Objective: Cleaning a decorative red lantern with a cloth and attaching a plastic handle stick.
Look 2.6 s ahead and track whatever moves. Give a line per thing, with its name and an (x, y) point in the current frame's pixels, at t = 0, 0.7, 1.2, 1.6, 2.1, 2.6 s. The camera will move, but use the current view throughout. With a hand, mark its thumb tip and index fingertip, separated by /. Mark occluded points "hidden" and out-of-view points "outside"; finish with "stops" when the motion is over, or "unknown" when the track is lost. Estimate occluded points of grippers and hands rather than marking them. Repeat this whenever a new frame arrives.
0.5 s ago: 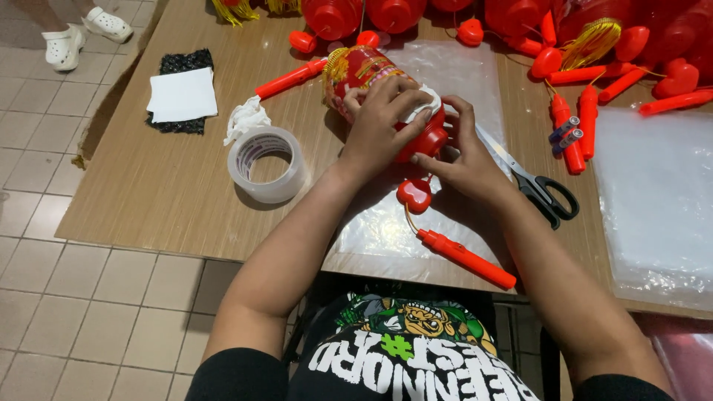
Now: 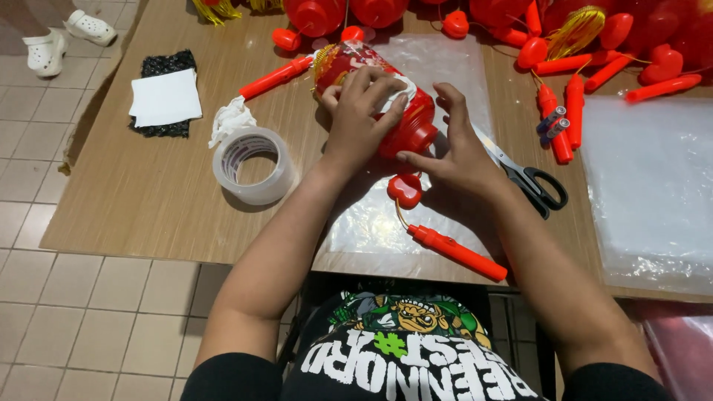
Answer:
red floral lantern: (373, 98) (384, 101) (378, 103) (378, 100) (386, 97) (394, 89)
white wiping cloth: (401, 90) (381, 80) (351, 66) (419, 97) (360, 63) (373, 67)
left hand: (404, 97)/(406, 90) (390, 89)/(387, 80) (360, 72)/(359, 68) (417, 107)/(417, 99) (363, 75)/(362, 69) (375, 76)/(376, 67)
right hand: (401, 159)/(431, 87) (412, 160)/(433, 91) (414, 163)/(426, 92) (415, 161)/(429, 92) (413, 154)/(437, 95) (433, 119)/(441, 91)

